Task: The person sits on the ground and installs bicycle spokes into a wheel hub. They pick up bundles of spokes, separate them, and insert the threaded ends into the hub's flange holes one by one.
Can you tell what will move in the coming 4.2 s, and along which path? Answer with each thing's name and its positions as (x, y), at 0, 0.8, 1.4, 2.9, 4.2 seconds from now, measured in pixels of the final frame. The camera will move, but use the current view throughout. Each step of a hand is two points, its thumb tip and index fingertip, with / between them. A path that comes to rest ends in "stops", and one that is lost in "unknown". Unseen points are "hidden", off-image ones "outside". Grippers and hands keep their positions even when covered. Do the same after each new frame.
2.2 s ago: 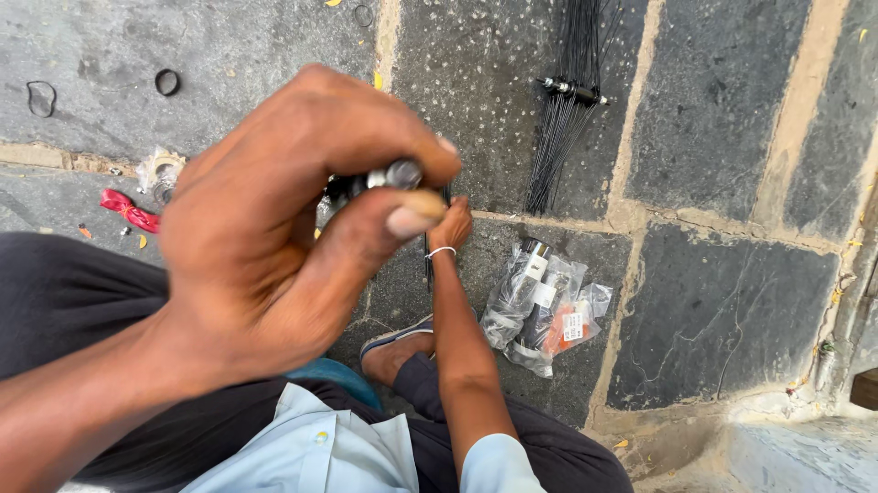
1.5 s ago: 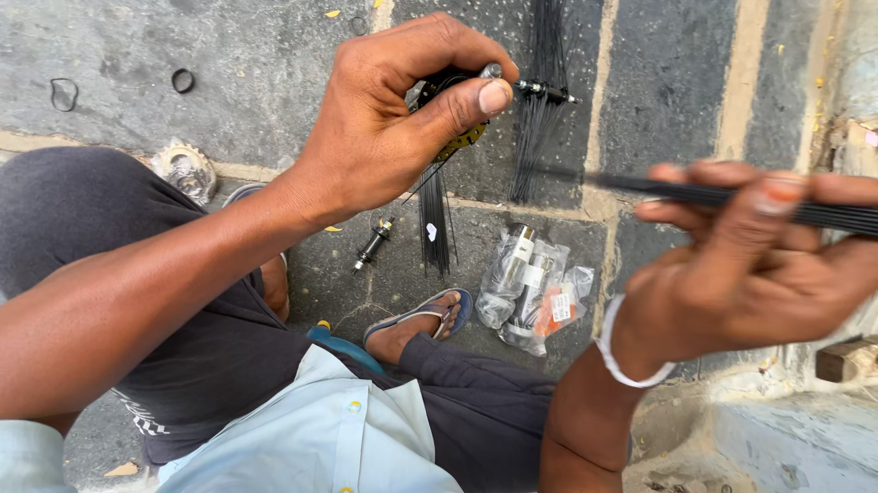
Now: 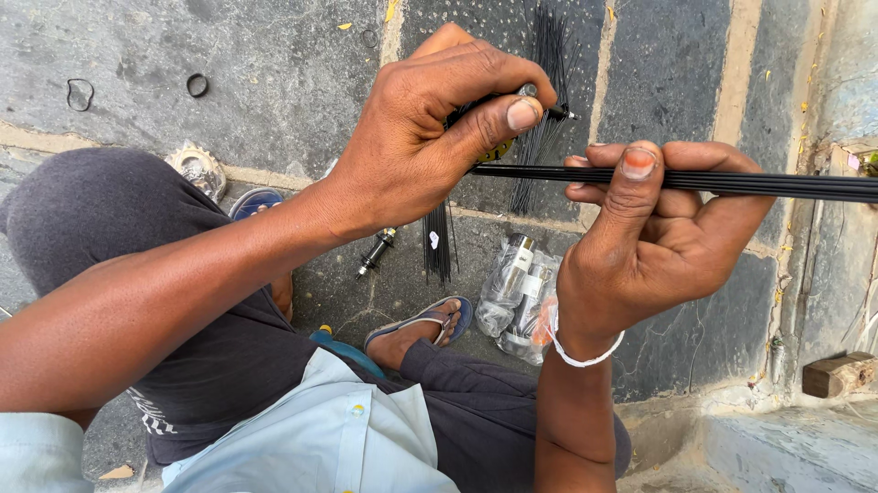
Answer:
bundle of black spokes: (686, 179) (665, 178) (696, 197) (700, 201) (672, 182)
right hand: (650, 146)/(670, 164) (593, 150)/(609, 150) (709, 166)/(728, 169) (730, 194)/(740, 170) (632, 151)/(643, 135)

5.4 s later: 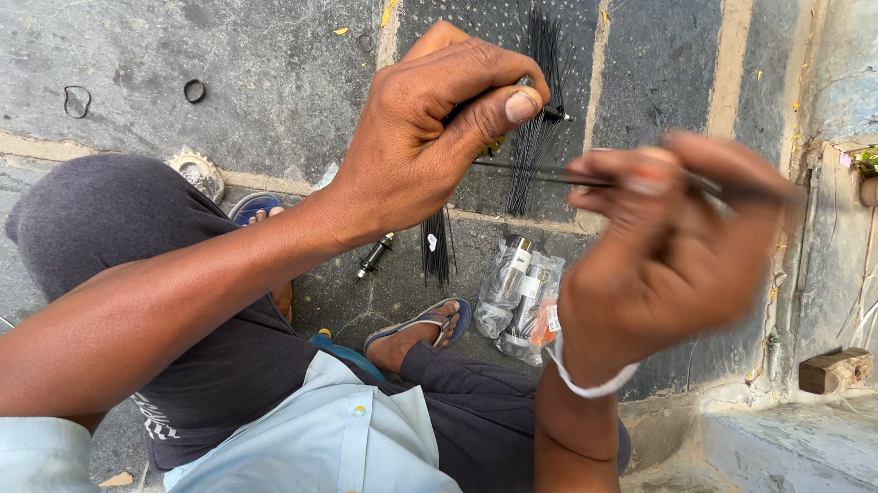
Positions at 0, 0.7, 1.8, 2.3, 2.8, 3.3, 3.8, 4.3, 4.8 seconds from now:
black bicycle wheel hub: (483, 118) (487, 122) (436, 16) (458, 55) (461, 86) (460, 85) (478, 98) (500, 124) (499, 131)
bundle of black spokes: (658, 182) (683, 182) hidden hidden hidden hidden hidden hidden hidden
small bunch of black spokes: hidden hidden hidden (610, 138) (668, 168) (681, 168) (654, 122) (748, 174) hidden
left hand: (532, 106)/(530, 100) (532, 107)/(537, 100) (490, 32)/(476, 13) (514, 46)/(506, 51) (529, 85)/(515, 84) (523, 77)/(517, 82) (531, 84)/(527, 82) (540, 103)/(537, 101) (543, 100)/(539, 95)
right hand: (640, 150)/(651, 140) (709, 169)/(719, 141) (432, 217)/(438, 210) (582, 145)/(592, 143) (703, 158)/(739, 161) (664, 162)/(700, 154) (604, 137)/(610, 132) (708, 138)/(720, 149) (519, 158)/(558, 123)

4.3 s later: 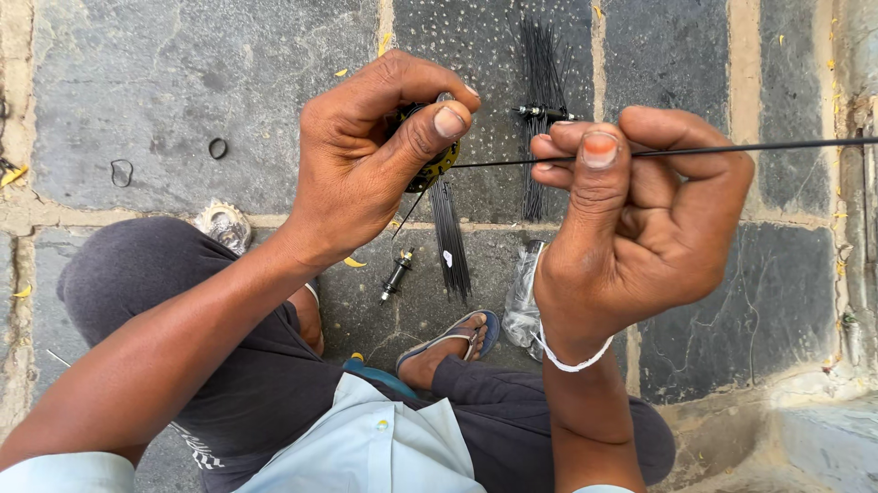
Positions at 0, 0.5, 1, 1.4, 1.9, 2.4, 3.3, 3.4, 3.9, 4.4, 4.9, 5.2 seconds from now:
black bicycle wheel hub: (427, 145) (429, 152) (443, 147) (411, 129) (421, 162) (424, 244) (421, 229) (421, 218) (410, 190) (413, 200) (400, 182) (402, 188)
left hand: (455, 120)/(462, 117) (458, 117)/(464, 112) (470, 119)/(473, 98) (425, 75)/(424, 59) (409, 56)/(423, 34) (400, 67)/(434, 100) (468, 109)/(464, 132) (426, 74)/(430, 121) (337, 12)/(370, 74) (369, 49)/(387, 106) (353, 66)/(349, 130) (347, 69)/(339, 140)
right hand: (607, 125)/(629, 132) (471, 171)/(497, 133) (430, 181)/(475, 125) (436, 204)/(457, 160) (646, 149)/(672, 143) (488, 267)/(494, 174) (595, 114)/(639, 102) (575, 179)/(597, 172) (398, 253)/(417, 260) (487, 75)/(431, 69) (449, 222)/(462, 228) (436, 223)/(446, 224)

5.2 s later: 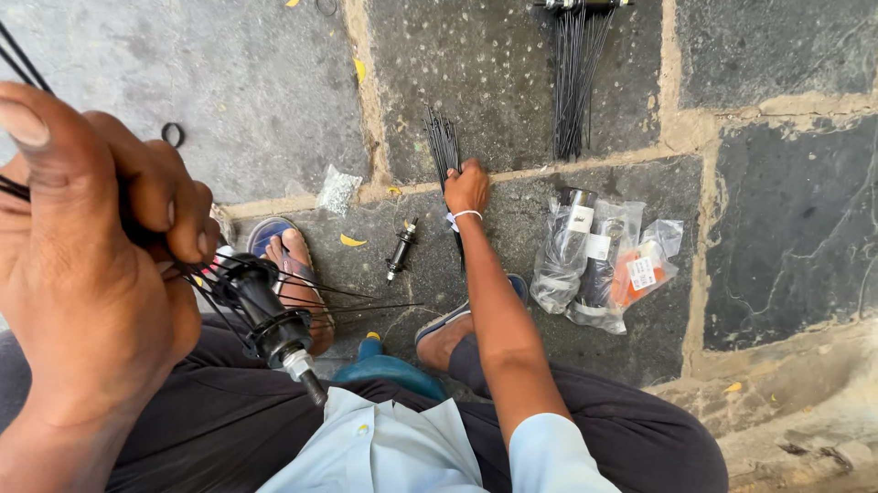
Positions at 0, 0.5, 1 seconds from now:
black bicycle wheel hub: (265, 312) (249, 346) (245, 348)
bundle of black spokes: hidden (497, 179) (520, 184)
left hand: (41, 169)/(141, 249) (93, 108)/(173, 195) (122, 134)/(179, 209)
right hand: (452, 169)/(465, 168) (495, 158)/(499, 167) (518, 174)/(514, 177)

